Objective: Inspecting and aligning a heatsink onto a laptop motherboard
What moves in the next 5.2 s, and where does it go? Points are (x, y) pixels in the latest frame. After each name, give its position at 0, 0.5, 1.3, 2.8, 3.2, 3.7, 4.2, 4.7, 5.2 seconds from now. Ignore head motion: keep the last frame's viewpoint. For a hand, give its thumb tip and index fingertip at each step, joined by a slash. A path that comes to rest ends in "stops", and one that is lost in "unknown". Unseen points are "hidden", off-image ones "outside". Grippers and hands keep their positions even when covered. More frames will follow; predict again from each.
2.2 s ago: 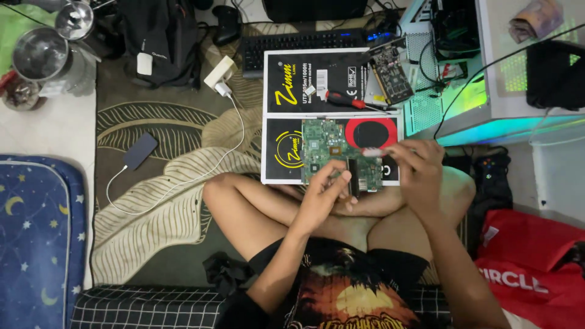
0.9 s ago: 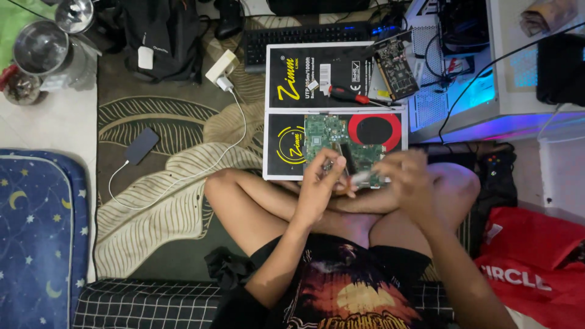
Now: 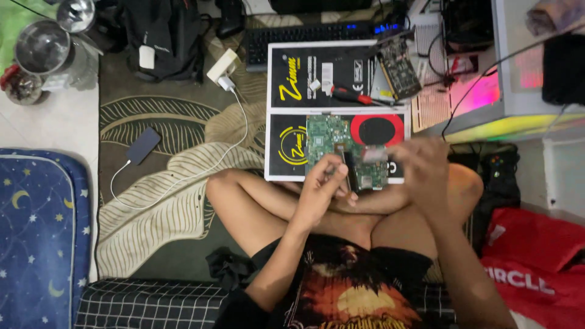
copper-pipe heatsink with black fins: (349, 169) (354, 173) (355, 173) (338, 156) (346, 162) (346, 163) (343, 160) (335, 156) (339, 160)
red and white toothbrush: (385, 154) (388, 142) (395, 133) (385, 165) (377, 157) (380, 153) (377, 163) (376, 172) (408, 184)
left hand: (344, 167)/(347, 166) (349, 172)/(349, 169) (350, 172)/(352, 168) (335, 168)/(334, 151) (341, 174)/(341, 159) (341, 174)/(343, 158) (337, 171)/(338, 156) (329, 165)/(331, 151) (354, 174)/(347, 160)
right hand: (398, 151)/(391, 151) (401, 143)/(392, 141) (408, 133)/(398, 131) (394, 171)/(384, 167) (383, 158)/(377, 157) (385, 146)/(388, 155) (390, 163)/(380, 160) (390, 173)/(381, 170) (378, 180)/(381, 177)

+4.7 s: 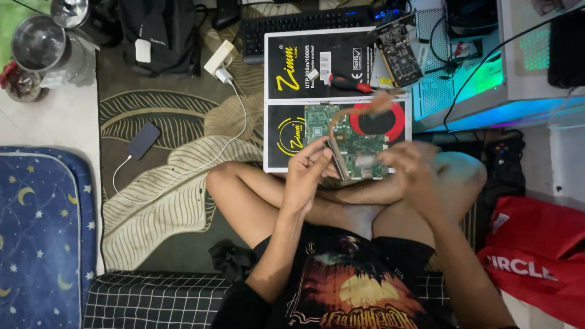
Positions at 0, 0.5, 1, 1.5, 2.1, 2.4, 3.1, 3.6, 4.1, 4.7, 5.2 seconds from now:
copper-pipe heatsink with black fins: (334, 144) (337, 149) (376, 171) (379, 174) (373, 164) (371, 151) (355, 154) (350, 147) (353, 145) (353, 148) (359, 152)
red and white toothbrush: (376, 160) (408, 173) (400, 191) (405, 194) (386, 174) (383, 156) (374, 142) (376, 149) (385, 138) (392, 131) (373, 149)
left hand: (327, 153)/(329, 139) (353, 163)/(346, 149) (382, 166)/(392, 149) (384, 171)/(390, 161) (358, 158)/(361, 152) (370, 162)/(379, 145) (353, 153)/(356, 160) (345, 145)/(357, 150) (350, 144)/(358, 140) (346, 145)/(359, 146) (352, 150)/(359, 150)
right hand: (390, 162)/(381, 159) (377, 169)/(381, 165) (393, 169)/(391, 166) (398, 168)/(395, 165) (402, 172)/(395, 157) (390, 159)/(385, 149) (376, 155)/(373, 145) (381, 157)/(380, 150) (391, 143)/(390, 141) (399, 134)/(400, 133) (378, 146)/(378, 145)

